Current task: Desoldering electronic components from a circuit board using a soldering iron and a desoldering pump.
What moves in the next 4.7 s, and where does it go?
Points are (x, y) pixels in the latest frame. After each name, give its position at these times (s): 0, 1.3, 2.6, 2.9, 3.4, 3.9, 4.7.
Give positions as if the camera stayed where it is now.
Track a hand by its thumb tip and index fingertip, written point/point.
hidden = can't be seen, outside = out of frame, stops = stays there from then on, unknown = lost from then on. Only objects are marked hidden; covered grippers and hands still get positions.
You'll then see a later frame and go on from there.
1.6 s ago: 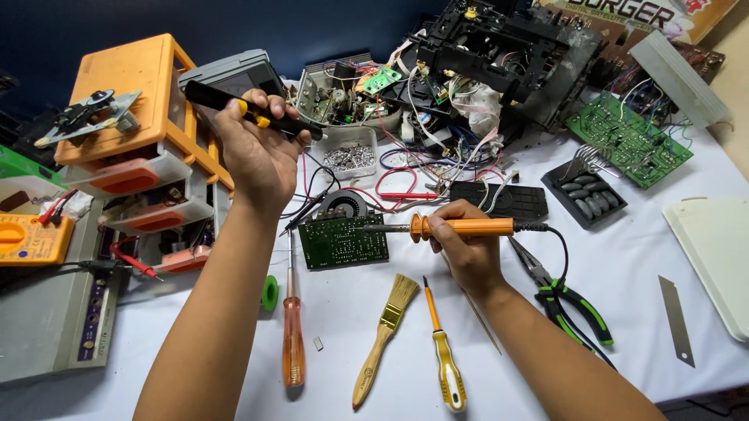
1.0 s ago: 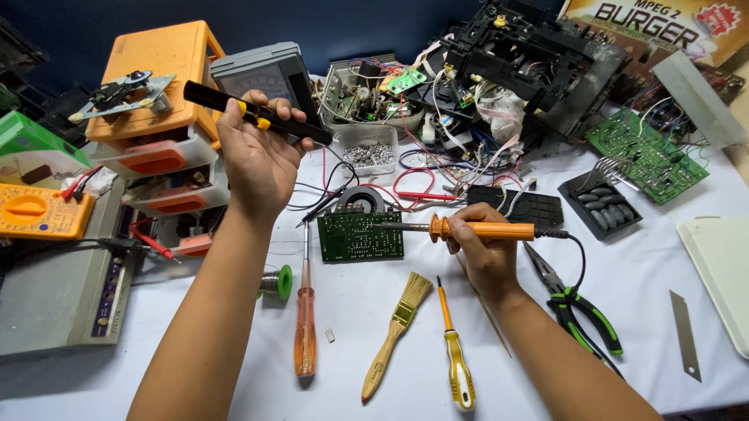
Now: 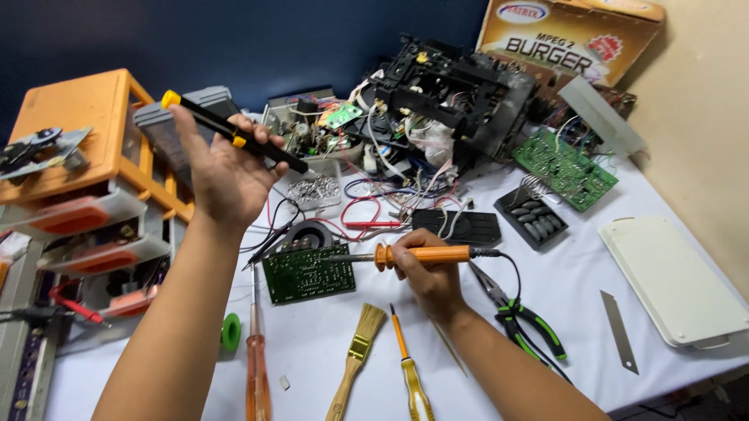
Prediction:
black and yellow desoldering pump: (239, 136) (229, 136) (166, 177) (167, 241) (161, 263) (191, 278) (164, 280)
orange soldering iron: (415, 255) (418, 255) (418, 254) (419, 253) (425, 254) (434, 254) (428, 260)
left hand: (170, 117)/(246, 127) (237, 124)/(246, 130) (163, 184)/(182, 164) (155, 260)/(186, 227) (145, 280)/(180, 247) (188, 297)/(215, 263) (171, 292)/(189, 265)
right hand: (399, 245)/(395, 252) (400, 246)/(395, 251) (398, 246)/(399, 254) (404, 245)/(403, 250) (414, 247)/(411, 248) (423, 246)/(420, 247) (417, 252)/(417, 256)

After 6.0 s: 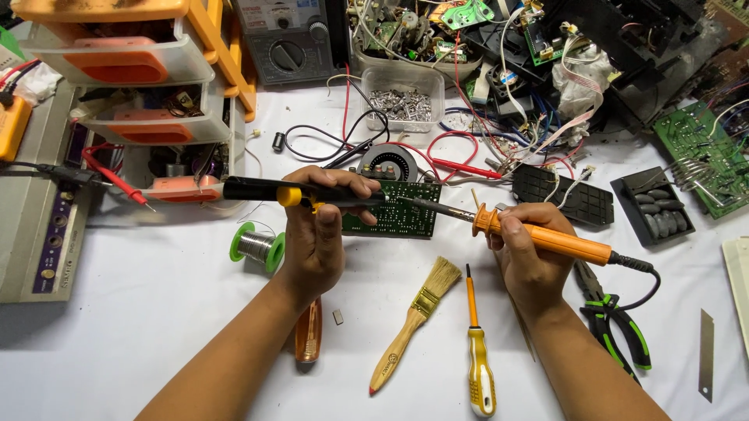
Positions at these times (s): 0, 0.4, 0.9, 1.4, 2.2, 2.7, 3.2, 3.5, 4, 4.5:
black and yellow desoldering pump: (304, 194) (304, 195) (304, 200) (322, 208) (303, 169) (356, 46) (372, 27) (355, 8) (318, 18) (355, 23)
orange soldering iron: (524, 233) (524, 233) (527, 233) (526, 231) (545, 230) (553, 232) (551, 234) (553, 235) stops
left hand: (322, 210)/(335, 183) (322, 210)/(337, 184) (324, 214)/(335, 180) (349, 228)/(351, 185) (280, 204)/(326, 161) (268, 4)/(374, 47) (366, 16)/(388, 30) (364, 4)/(377, 14) outside/(330, 12) (336, 1)/(364, 17)
right hand: (512, 220)/(504, 221) (513, 217)/(505, 219) (513, 216)/(507, 220) (512, 218)/(506, 219) (535, 216)/(527, 217) (538, 218)/(531, 223) stops

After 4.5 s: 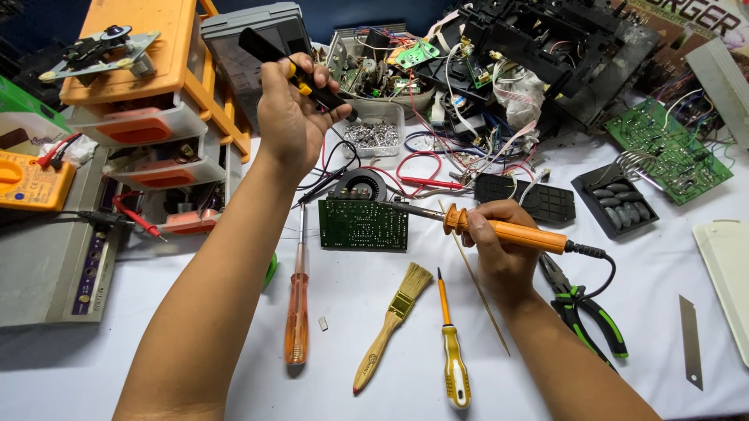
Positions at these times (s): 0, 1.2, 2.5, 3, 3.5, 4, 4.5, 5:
black and yellow desoldering pump: (300, 76) (305, 77) (154, 269) (171, 266) (174, 264) (152, 298) (183, 357) (188, 331)
orange soldering iron: (494, 229) (491, 229) outside outside (737, 185) (702, 188) stops
left hand: (283, 63)/(306, 71) (277, 59)/(310, 70) (180, 275)/(158, 253) (201, 275)/(188, 258) (222, 271)/(197, 253) (213, 300)/(176, 289) (189, 369)/(209, 356) (180, 372)/(221, 328)
right hand: (476, 216)/(472, 222) (474, 217)/(471, 223) outside outside outside/(738, 191) (664, 261)/(680, 253) (396, 258)/(380, 204) (388, 246)/(369, 195)

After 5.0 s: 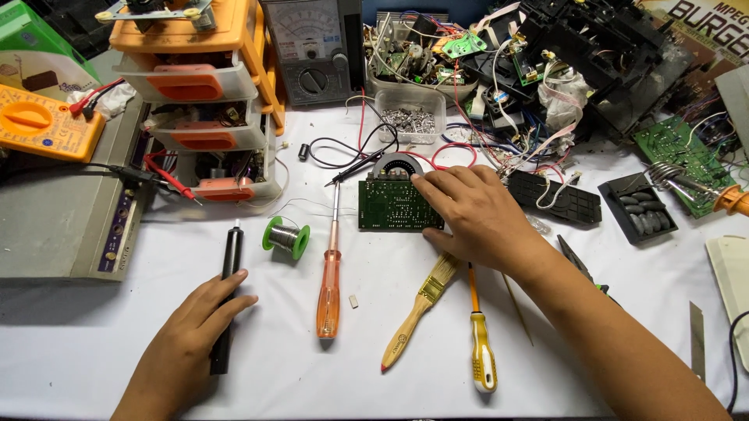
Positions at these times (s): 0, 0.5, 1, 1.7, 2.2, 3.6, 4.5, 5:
black and yellow desoldering pump: (227, 298) (261, 297) stops
wooden paintbrush: (421, 305) (421, 305) (417, 310) (566, 254) (616, 222) (533, 207) (488, 219) (490, 216)
tiny rectangular metal component: (353, 301) (353, 301) (353, 301) (365, 280) (373, 263) (392, 145) (447, 234) (443, 235)
left hand: (207, 340)/(254, 299) (224, 296)/(244, 255) (336, 177)/(330, 149) (349, 302)/(335, 311) (363, 274)/(373, 264) (386, 162)/(391, 138) (445, 240)/(457, 237) (445, 240)/(452, 239)
right hand: (427, 232)/(416, 180) (429, 232)/(414, 180) (445, 307)/(415, 291) (529, 259)/(533, 231) (559, 236)/(577, 201) (507, 228)/(513, 200) (452, 240)/(444, 231) (451, 241)/(442, 232)

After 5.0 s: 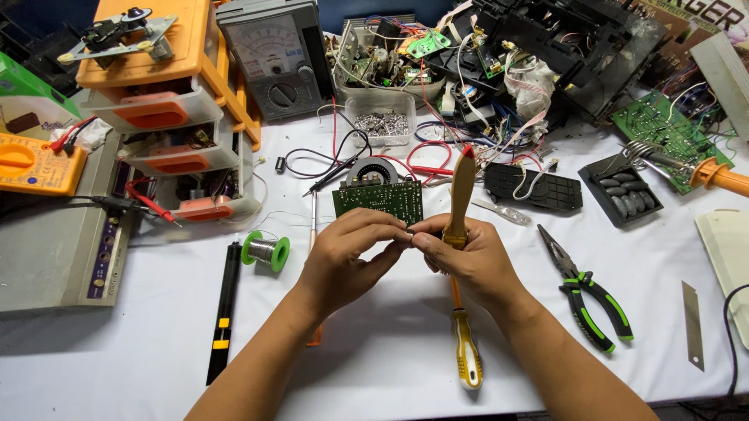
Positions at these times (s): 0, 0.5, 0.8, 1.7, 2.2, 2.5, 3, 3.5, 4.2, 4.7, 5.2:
wooden paintbrush: (459, 210) (455, 208) (453, 208) (475, 197) (479, 201) (485, 196) (534, 195) (568, 197) (514, 206) (483, 215) (455, 232)
left hand: (407, 240)/(410, 238) (403, 246)/(410, 242) (399, 245)/(410, 242) (399, 245)/(398, 237) (365, 113)/(371, 88) (368, 103)/(377, 94) (406, 233)/(406, 225) (398, 222)/(404, 223) (347, 210)/(340, 159) (357, 246)/(341, 182) (359, 246)/(342, 182)
right hand: (418, 240)/(411, 231) (414, 248)/(411, 238) (413, 252)/(409, 242) (429, 231)/(424, 216) (431, 229)/(424, 213) (440, 221)/(430, 211) (514, 195)/(479, 183) (540, 197)/(508, 176) (471, 197)/(462, 186) (441, 206)/(448, 189) (425, 218)/(418, 208)

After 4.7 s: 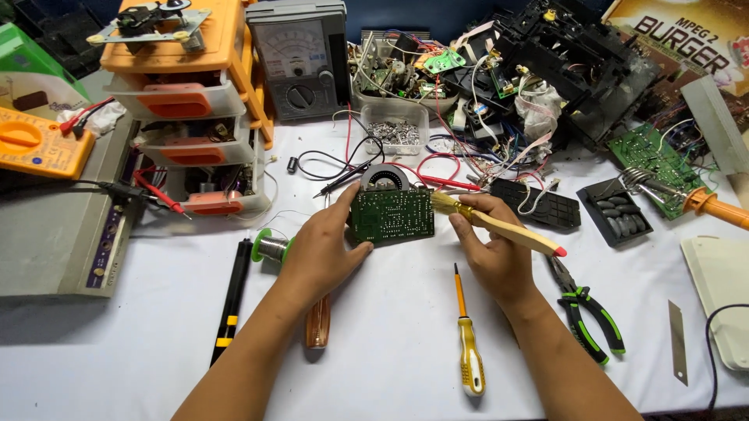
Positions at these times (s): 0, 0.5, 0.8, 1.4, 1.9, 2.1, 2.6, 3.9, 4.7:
black and yellow desoldering pump: (233, 304) (233, 304) (233, 304) (233, 304) (233, 304) (233, 304) (233, 304) (233, 304) (178, 277)
wooden paintbrush: (494, 226) (466, 240) (466, 226) (442, 240) (422, 246) (446, 214) (438, 209) (409, 327) (400, 315)
left hand: (367, 249)/(355, 185) (368, 249)/(356, 185) (371, 251)/(354, 190) (367, 250)/(354, 193) (364, 253)/(357, 194) (363, 253)/(359, 193) (364, 254)/(359, 193) (350, 235)/(328, 170) (178, 296)/(176, 265)
right hand: (454, 215)/(461, 198) (436, 226)/(432, 215) (438, 223)/(434, 210) (419, 232)/(409, 219) (401, 242)/(391, 230) (416, 219)/(412, 205) (408, 207)/(404, 196) (415, 300)/(403, 295) (425, 212)/(427, 178)

